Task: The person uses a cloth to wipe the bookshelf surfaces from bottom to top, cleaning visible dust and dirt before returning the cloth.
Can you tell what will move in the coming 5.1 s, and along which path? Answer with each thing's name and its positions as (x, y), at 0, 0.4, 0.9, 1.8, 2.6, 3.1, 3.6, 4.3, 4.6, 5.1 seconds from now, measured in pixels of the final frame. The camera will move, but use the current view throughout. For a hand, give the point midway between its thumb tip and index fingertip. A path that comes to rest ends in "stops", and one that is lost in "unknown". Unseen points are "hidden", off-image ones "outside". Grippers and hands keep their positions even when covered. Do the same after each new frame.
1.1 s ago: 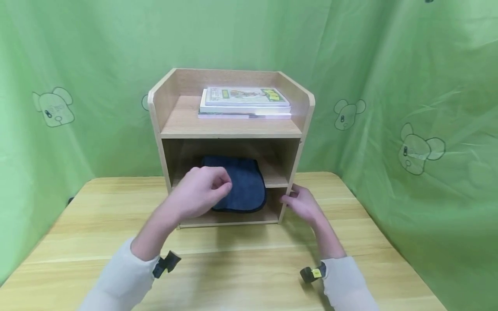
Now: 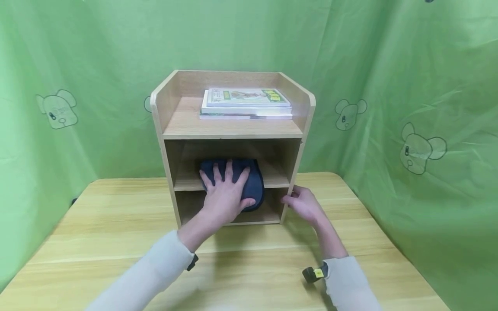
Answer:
dark blue cloth: (233, 183) (229, 178) (262, 168) (286, 159) (265, 179) (263, 180) (262, 180) (282, 159) (283, 153) (275, 165)
left hand: (265, 183) (257, 184) (277, 172) (303, 165) (294, 188) (290, 190) (290, 186) (296, 162) (298, 156) (293, 168)

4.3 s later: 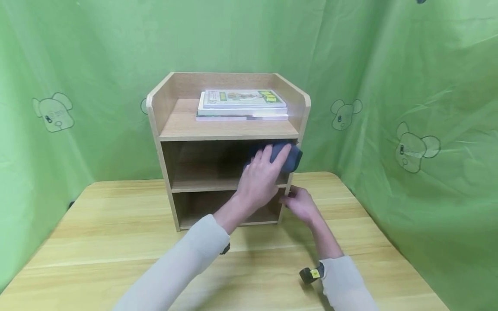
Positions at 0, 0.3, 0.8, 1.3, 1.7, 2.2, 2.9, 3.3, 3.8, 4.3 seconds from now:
dark blue cloth: (279, 159) (280, 154) (272, 165) (265, 178) (269, 174) (282, 156) (285, 152) (285, 159) (270, 176) (272, 176)
left hand: (292, 163) (294, 156) (290, 168) (289, 184) (289, 176) (296, 155) (301, 151) (301, 162) (293, 184) (293, 180)

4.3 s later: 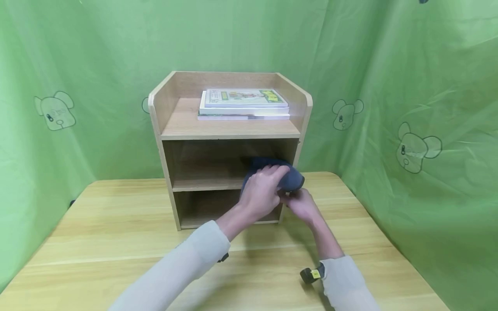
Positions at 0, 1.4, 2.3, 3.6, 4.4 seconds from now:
dark blue cloth: (273, 175) (277, 173) (239, 178) (250, 108) (218, 126)
left hand: (294, 179) (298, 175) (262, 186) (258, 115) (251, 126)

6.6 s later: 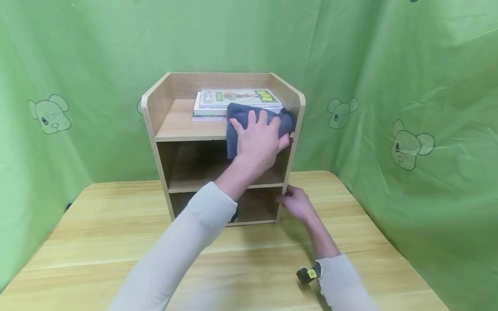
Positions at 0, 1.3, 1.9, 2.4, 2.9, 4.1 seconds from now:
dark blue cloth: (259, 128) (190, 131) (255, 129) (261, 129) (237, 130) (189, 132)
left hand: (294, 129) (233, 128) (291, 130) (296, 131) (274, 130) (228, 125)

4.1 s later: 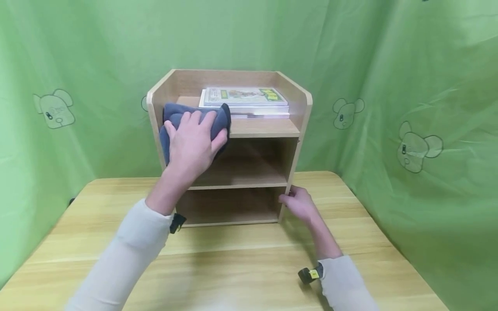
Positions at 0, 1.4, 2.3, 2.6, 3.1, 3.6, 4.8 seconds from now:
dark blue cloth: (194, 130) (239, 126) (192, 127) (191, 127) (191, 126) (190, 124) (176, 100)
left hand: (234, 124) (277, 128) (229, 128) (229, 126) (229, 132) (232, 134) (206, 117)

